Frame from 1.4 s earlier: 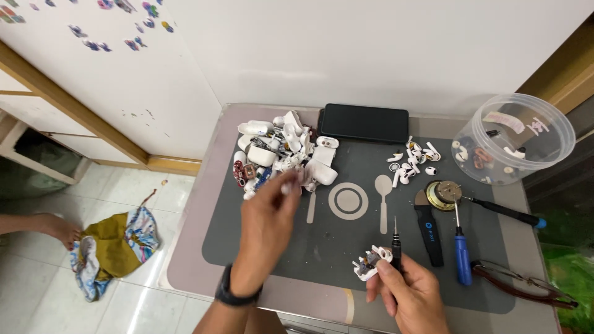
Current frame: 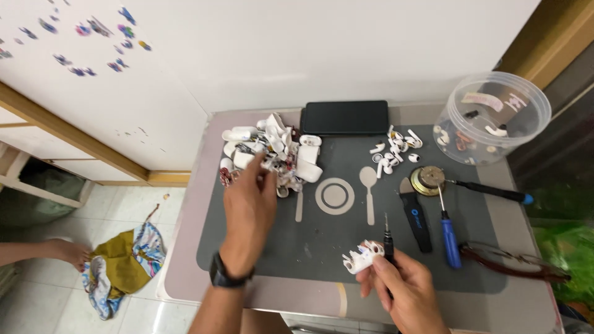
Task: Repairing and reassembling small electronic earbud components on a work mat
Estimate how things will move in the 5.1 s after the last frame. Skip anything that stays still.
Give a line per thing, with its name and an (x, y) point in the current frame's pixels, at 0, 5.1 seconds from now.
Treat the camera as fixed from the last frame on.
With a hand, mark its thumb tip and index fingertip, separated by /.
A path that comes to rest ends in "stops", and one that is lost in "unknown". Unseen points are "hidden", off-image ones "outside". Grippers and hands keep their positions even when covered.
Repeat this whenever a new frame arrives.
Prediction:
black precision screwdriver: (388, 244) (357, 314)
left hand: (274, 177)/(267, 158) (338, 316)/(340, 297)
right hand: (379, 259)/(362, 250) outside/(358, 308)

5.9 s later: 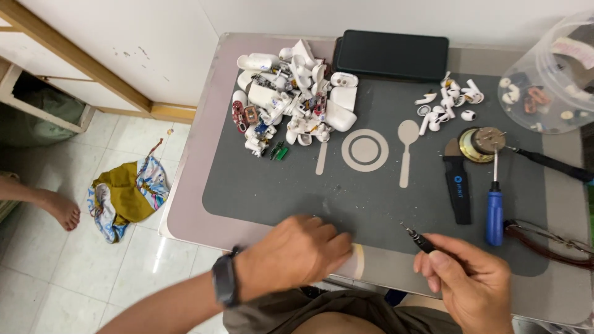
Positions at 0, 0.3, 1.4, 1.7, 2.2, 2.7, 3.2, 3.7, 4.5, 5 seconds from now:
black precision screwdriver: (427, 246) (420, 247) (403, 283) (463, 248) (544, 199) stops
left hand: (340, 241)/(332, 249) (322, 198)/(326, 194) (361, 267)/(346, 266) (367, 254)/(375, 220) (339, 235)/(338, 231) (413, 172)/(411, 167) (487, 111)/(477, 113) (449, 127)/(446, 124) (401, 123)/(379, 127) (378, 217)/(394, 201)
right hand: (435, 258)/(429, 236) (423, 260)/(417, 239) (429, 302)/(415, 271) (565, 270)/(581, 252) (546, 207)/(543, 192) (416, 259)/(413, 258) (409, 251)/(404, 249) (405, 250)/(401, 247) (421, 250)/(409, 242) (422, 239)/(405, 221)

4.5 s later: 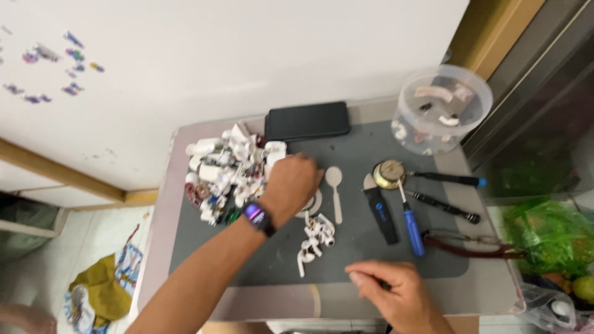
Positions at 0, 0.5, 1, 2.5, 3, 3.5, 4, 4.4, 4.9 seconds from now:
white earbud body with stem: hidden hidden (347, 259) (347, 248) (333, 251) (333, 252) (339, 251) (345, 252) (340, 250)
round white earbud speaker cap: (340, 159) (340, 159) (340, 159) hidden (321, 249) (330, 250) (337, 249) stops
left hand: (323, 173)/(309, 179) (307, 258)/(314, 242) (315, 248)/(326, 225) (266, 246)/(271, 254) (316, 254)/(323, 250) (328, 257)/(333, 251) (334, 254)/(339, 249) (340, 251)/(345, 250) (332, 255)/(338, 241)
right hand: (355, 278)/(346, 273) (355, 268)/(342, 255) (354, 267)/(349, 260) (350, 256)/(346, 247) (337, 265)/(334, 243) (337, 264)/(333, 244) (343, 260)/(337, 243) (349, 259)/(340, 247) (346, 257)/(337, 243)

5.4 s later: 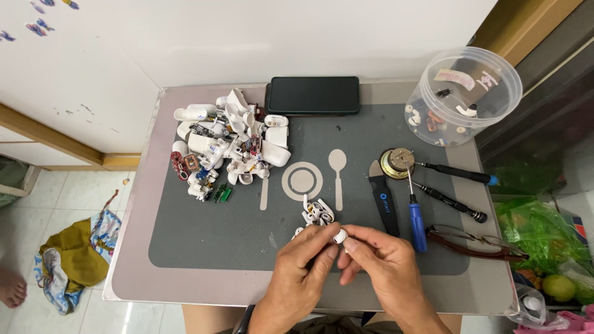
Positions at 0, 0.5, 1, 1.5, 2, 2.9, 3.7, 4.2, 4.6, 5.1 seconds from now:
white earbud body with stem: (342, 237) (340, 241) (342, 242) (344, 242) (343, 245) (343, 244) (341, 248) (343, 249) (345, 258) (340, 251)
round white earbud speaker cap: (338, 238) (337, 241) (337, 243) (334, 241) (341, 245) (341, 244) (338, 247) (339, 249) (343, 259) (337, 251)
left hand: (334, 248)/(341, 226) (336, 247)/(341, 234) (338, 250)/(341, 234) (334, 247)/(336, 236) (338, 252)/(344, 236) (339, 252)/(346, 238) (332, 252)/(339, 237) (341, 258)/(344, 242) (342, 268)/(347, 252) (335, 260)/(340, 242)
right hand: (348, 243)/(339, 230) (346, 249)/(337, 234) (348, 252)/(341, 235) (348, 252)/(342, 236) (348, 253)/(342, 237) (348, 250)/(338, 244) (344, 259)/(342, 242) (349, 258)/(342, 246) (352, 261)/(340, 260) (345, 262)/(338, 245)

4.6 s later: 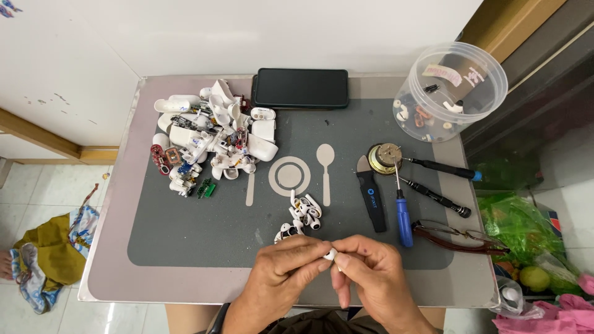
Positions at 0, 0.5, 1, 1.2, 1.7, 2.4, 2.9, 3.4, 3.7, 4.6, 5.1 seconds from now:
white earbud body with stem: (331, 254) (326, 246) (325, 246) (325, 245) (324, 244) (325, 244) (326, 247) (324, 247) (325, 247) (323, 243) (327, 246)
round white earbud speaker cap: (329, 255) (323, 247) (318, 244) (318, 244) (319, 243) (320, 243) (321, 246) (321, 246) (321, 247) (320, 241) (324, 245)
left hand: (328, 264)/(332, 248) (321, 256)/(326, 237) (318, 251)/(323, 237) (318, 253)/(322, 234) (318, 254)/(324, 233) (318, 254)/(326, 236) (320, 255)/(326, 239) (320, 257)/(325, 239) (321, 258)/(327, 241) (315, 244)/(327, 238) (327, 257)/(329, 240)
right hand: (338, 257)/(326, 256) (331, 258)/(324, 241) (329, 256)/(321, 243) (330, 254)/(322, 243) (328, 256)/(323, 242) (329, 256)/(323, 245) (330, 258)/(324, 246) (327, 260)/(324, 245) (329, 258)/(324, 253) (327, 251)/(318, 243) (333, 254)/(322, 251)

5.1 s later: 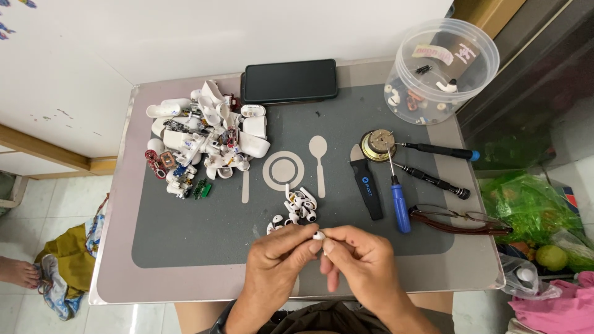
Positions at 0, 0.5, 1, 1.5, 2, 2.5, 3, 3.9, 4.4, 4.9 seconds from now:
left hand: (320, 247)/(321, 231) (318, 250)/(322, 231) (315, 252)/(314, 230) (319, 257)/(317, 233) (323, 260)/(317, 229) (326, 264)/(320, 228) (325, 262)/(317, 222) (313, 249)/(315, 225) (318, 253)/(320, 232) (322, 254)/(325, 233)
right hand: (327, 244)/(316, 242) (327, 250)/(321, 237) (321, 252)/(323, 236) (327, 245)/(325, 241) (329, 247)/(326, 239) (327, 246)/(316, 257) (333, 242)/(325, 256) (328, 246)/(327, 248) (327, 252)/(324, 240) (329, 251)/(325, 243)

